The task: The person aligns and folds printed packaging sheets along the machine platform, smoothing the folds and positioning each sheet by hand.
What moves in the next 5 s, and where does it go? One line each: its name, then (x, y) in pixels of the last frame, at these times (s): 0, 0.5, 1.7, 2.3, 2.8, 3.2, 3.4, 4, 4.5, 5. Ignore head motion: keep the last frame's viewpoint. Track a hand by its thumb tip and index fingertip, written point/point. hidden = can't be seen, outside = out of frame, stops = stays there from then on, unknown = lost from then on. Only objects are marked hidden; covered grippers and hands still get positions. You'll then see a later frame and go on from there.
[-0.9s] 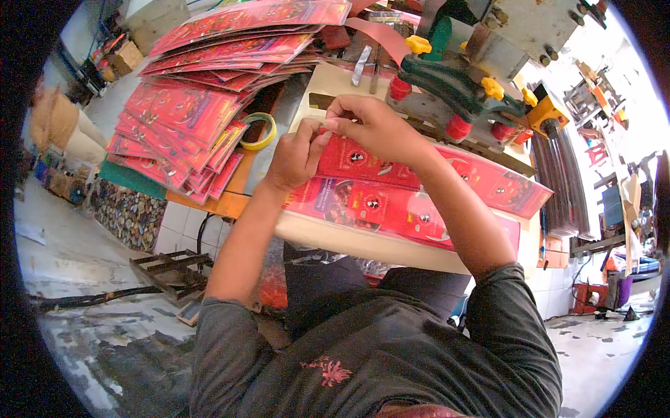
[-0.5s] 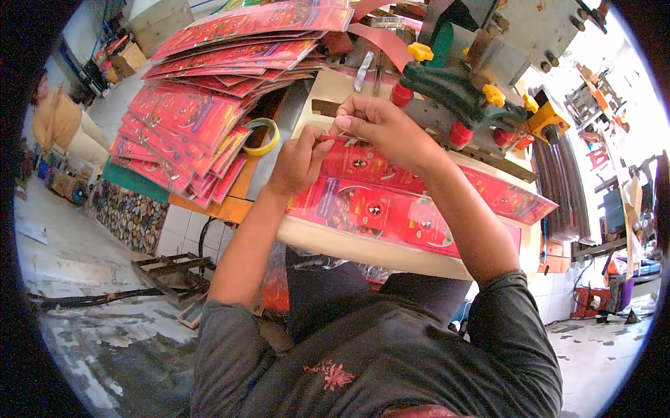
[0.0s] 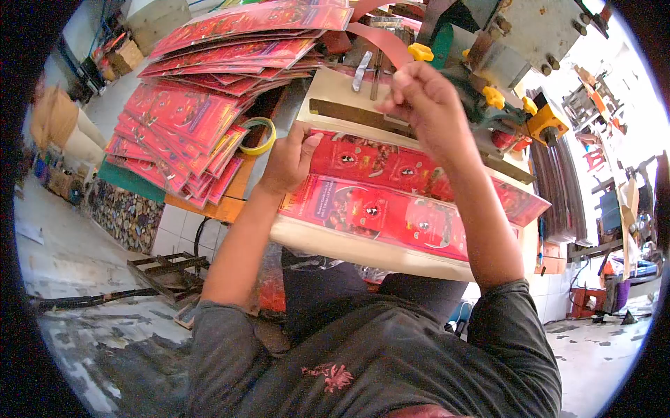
long red printed packaging sheet: (417, 172) (455, 180) (463, 186) (455, 264) (441, 264) (444, 267) (445, 268) (443, 269) (460, 261) (459, 267)
left hand: (320, 138)/(313, 133) (326, 141)/(319, 134) (272, 113)/(275, 116) (266, 183)/(267, 185) (463, 219)/(465, 210) (468, 216)/(471, 210) (470, 218)/(473, 210) (462, 209)/(460, 206) (476, 203)/(477, 211) (425, 174)/(409, 187)
right hand: (397, 80)/(392, 88) (356, 146)/(359, 132) (541, 218)/(535, 213) (549, 232)/(540, 231) (498, 225)/(491, 226) (496, 230)/(493, 229) (497, 229)/(493, 227) (493, 233)/(492, 231) (504, 231)/(495, 231) (524, 239)/(514, 240)

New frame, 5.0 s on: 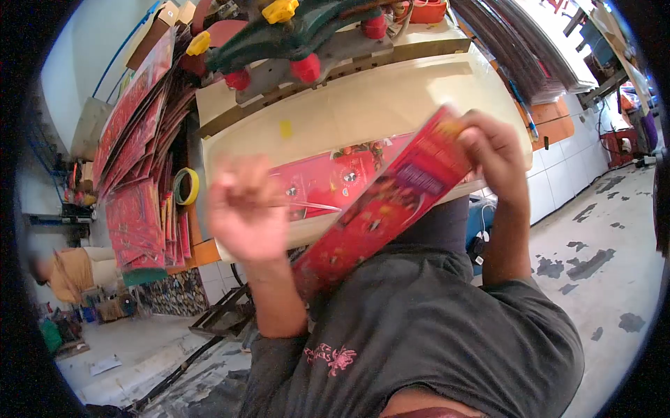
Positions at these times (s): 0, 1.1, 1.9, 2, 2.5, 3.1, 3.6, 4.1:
long red printed packaging sheet: (379, 214) (496, 234) (183, 220) (181, 241) (80, 128) hidden hidden hidden
long red printed packaging sheet: (335, 180) (335, 180) (335, 180) (335, 180) (335, 180) (335, 180) (373, 173) (374, 171)
left hand: (218, 176)/(227, 191) (140, 313)/(141, 308) (198, 297)/(183, 241) (182, 273)/(170, 242) (69, 151)/(82, 141) (187, 194)/(183, 183) (230, 216)/(218, 212) (207, 215)/(212, 213)
right hand: (460, 134)/(452, 138) (606, 125)/(606, 114) (359, 154)/(343, 143) (347, 182)/(333, 174) (377, 214)/(371, 218) (492, 124)/(488, 124) (498, 135)/(502, 140) (511, 119)/(501, 117)

